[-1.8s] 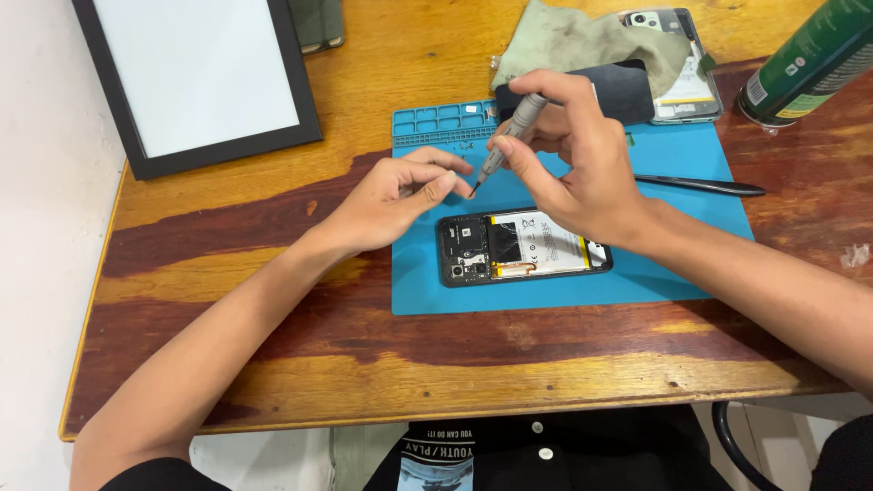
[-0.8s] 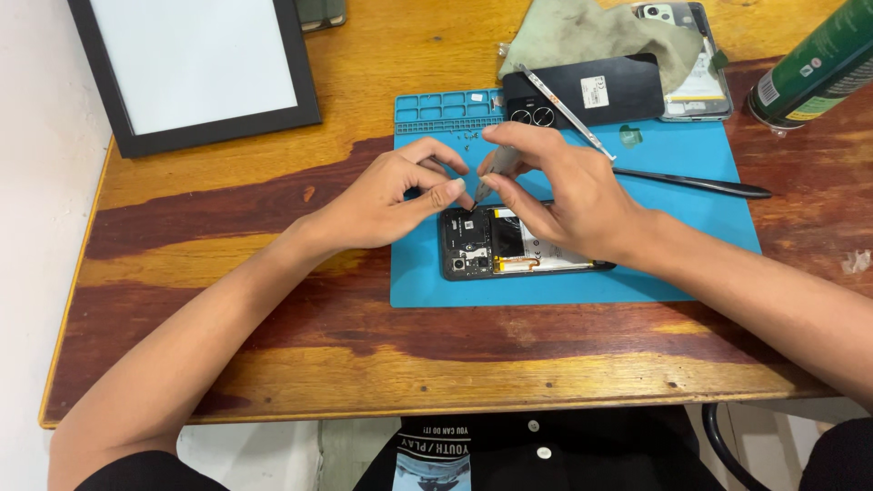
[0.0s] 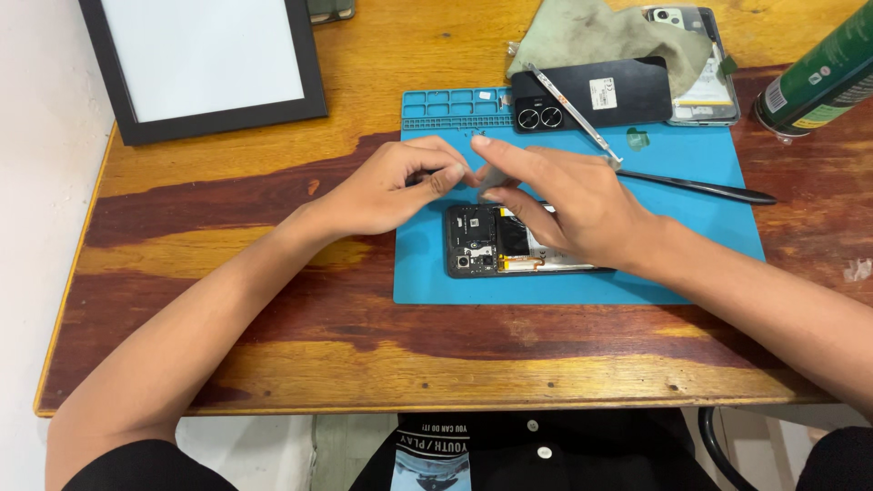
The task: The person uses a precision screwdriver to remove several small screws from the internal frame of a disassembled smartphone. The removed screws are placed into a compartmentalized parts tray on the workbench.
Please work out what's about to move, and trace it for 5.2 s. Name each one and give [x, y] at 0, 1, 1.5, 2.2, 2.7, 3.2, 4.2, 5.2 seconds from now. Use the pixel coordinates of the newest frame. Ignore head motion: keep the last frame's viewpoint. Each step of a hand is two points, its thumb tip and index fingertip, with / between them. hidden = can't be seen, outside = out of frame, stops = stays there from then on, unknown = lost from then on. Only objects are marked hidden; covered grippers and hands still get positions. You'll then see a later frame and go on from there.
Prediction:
gray precision screwdriver: [494, 177] [485, 174] [476, 174] [496, 167] [519, 115] [537, 94] [536, 93] [525, 109]
left hand: [462, 177]/[474, 186] [459, 171]/[471, 186] [459, 169]/[471, 185] [456, 160]/[473, 184] [455, 162]/[470, 170] [460, 173]/[471, 178] [459, 152]/[465, 136] [472, 155]/[464, 152]
right hand: [493, 197]/[479, 143] [485, 186]/[482, 137] [497, 206]/[485, 171] [502, 187]/[506, 156] [536, 114]/[571, 83] [551, 91]/[587, 70] [547, 90]/[588, 69] [536, 111]/[573, 79]

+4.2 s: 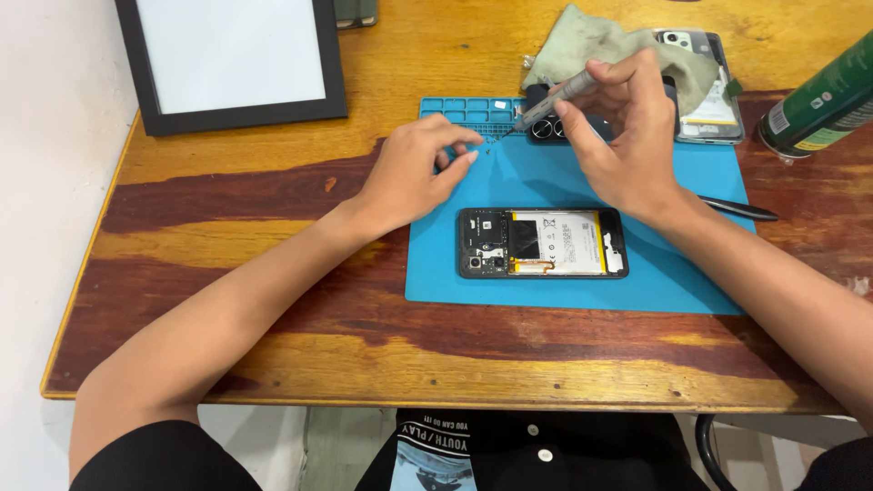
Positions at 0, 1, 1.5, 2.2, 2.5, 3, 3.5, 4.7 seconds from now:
gray precision screwdriver: [550, 104] [540, 118] [539, 118] [539, 132] [538, 128] [533, 134] [537, 124] [563, 102]
left hand: [473, 157]/[479, 143] [486, 160]/[477, 158] [481, 164]/[474, 161] [484, 186]/[479, 181] [486, 194]/[479, 195] [487, 198]/[479, 200] [480, 176]/[480, 184] [496, 171]/[500, 165]
right hand: [560, 102]/[600, 83] [550, 120]/[586, 92] [549, 123]/[584, 92] [549, 135]/[585, 93] [554, 123]/[586, 85] [543, 133]/[569, 87] [547, 126]/[578, 89] [576, 94]/[615, 58]

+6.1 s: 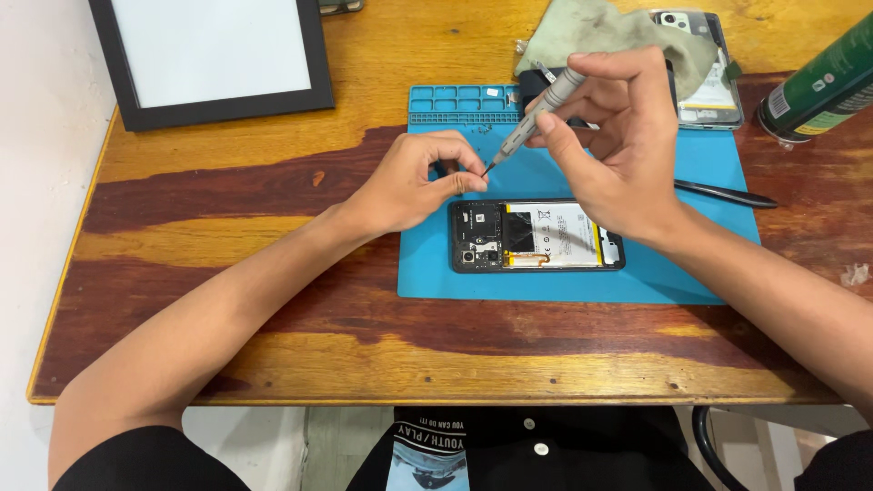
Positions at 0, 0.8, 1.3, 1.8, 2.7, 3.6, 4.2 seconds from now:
gray precision screwdriver: [532, 120] [529, 125] [530, 123] [533, 120] [529, 123] [528, 137] [529, 141]
left hand: [484, 186]/[482, 181] [485, 192]/[479, 193] [486, 178]/[489, 185] [491, 189]/[490, 184] [486, 192]/[487, 185] [487, 212]/[498, 198] [484, 214]/[497, 203]
right hand: [542, 117]/[579, 75] [540, 121]/[571, 75] [539, 126]/[566, 80] [543, 118]/[574, 71] [539, 123]/[566, 76] [537, 135]/[553, 86] [537, 144]/[551, 97]

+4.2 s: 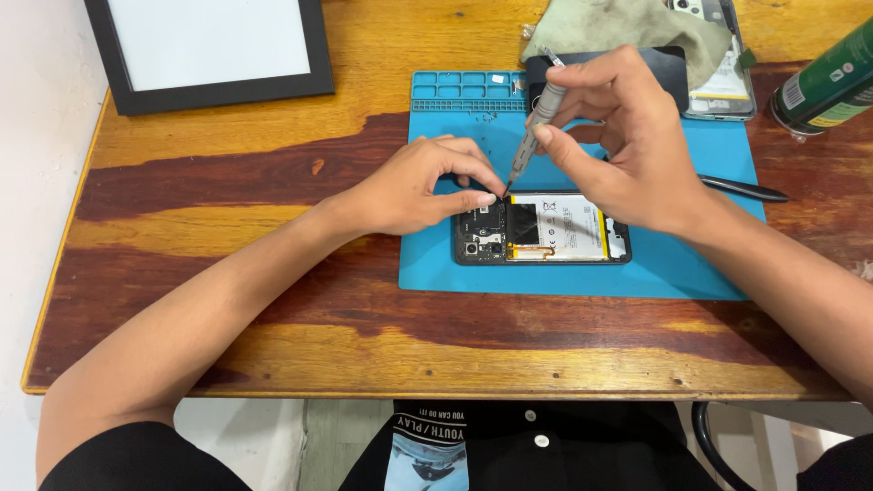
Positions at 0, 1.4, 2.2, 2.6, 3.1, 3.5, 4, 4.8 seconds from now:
gray precision screwdriver: [535, 132] [566, 91] [567, 94] [565, 94] [546, 117] [533, 133] [528, 142] [522, 154]
left hand: [486, 207]/[499, 196] [483, 142]/[499, 155] [487, 143]/[500, 158] [492, 147]/[505, 158] [487, 152]/[501, 181] [492, 173]/[496, 194] [497, 176]/[497, 195] [489, 179]/[492, 196]
right hand: [543, 136]/[559, 86] [595, 91]/[660, 58] [593, 92]/[657, 60] [588, 92]/[647, 59] [557, 119]/[593, 75] [543, 140]/[550, 88] [539, 146]/[548, 99] [533, 162]/[539, 115]

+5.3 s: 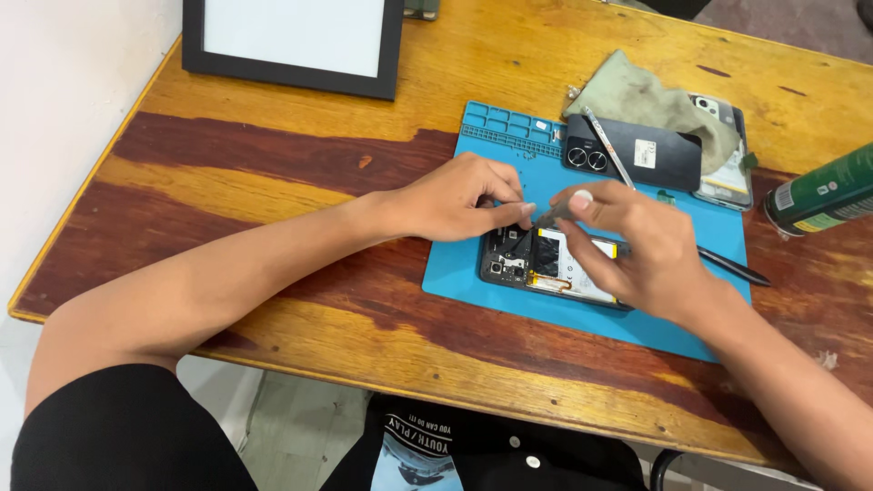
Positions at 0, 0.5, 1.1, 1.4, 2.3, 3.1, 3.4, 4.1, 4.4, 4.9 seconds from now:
gray precision screwdriver: [552, 214] [556, 209] [565, 205] [576, 203] [569, 207] [597, 198] [599, 192] [633, 191] [619, 199] [620, 201]
left hand: [530, 217]/[525, 226] [531, 214]/[528, 221] [531, 201]/[528, 211] [530, 206]/[530, 212] [529, 202]/[521, 212] [520, 193]/[532, 183] [524, 197]/[524, 192] [531, 217]/[527, 206] stops
right hand: [555, 226]/[575, 196] [557, 221]/[571, 182] [572, 239]/[585, 204] [583, 238]/[593, 196] [579, 248]/[585, 206] [592, 217]/[625, 186] [603, 200]/[638, 167] [643, 193]/[701, 174] [623, 207]/[683, 183] [618, 212]/[676, 189]

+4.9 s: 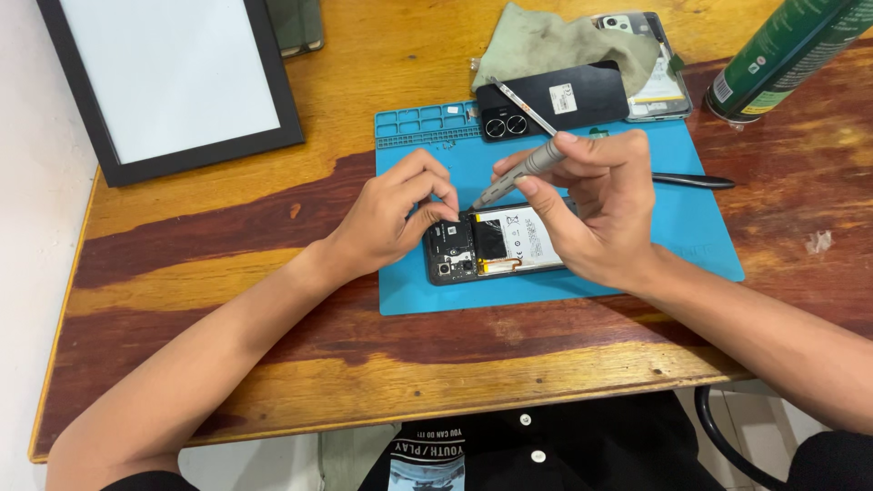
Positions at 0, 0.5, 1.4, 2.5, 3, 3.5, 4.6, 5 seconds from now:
gray precision screwdriver: [520, 173] [516, 174] [506, 173] [440, 173] [435, 183] [420, 193] [478, 117] [480, 118]
left hand: [458, 213]/[450, 204] [458, 214]/[450, 206] [456, 209]/[451, 203] [427, 171]/[426, 211] [424, 184]/[429, 212] [370, 145]/[429, 191] [384, 142]/[430, 192] [421, 156]/[432, 179]
right hand: [526, 183]/[562, 146] [525, 187]/[557, 153] [513, 186]/[539, 156] [441, 182]/[453, 156] [448, 195]/[456, 169] [448, 219]/[445, 187] [483, 115]/[507, 83] [485, 111]/[511, 79]

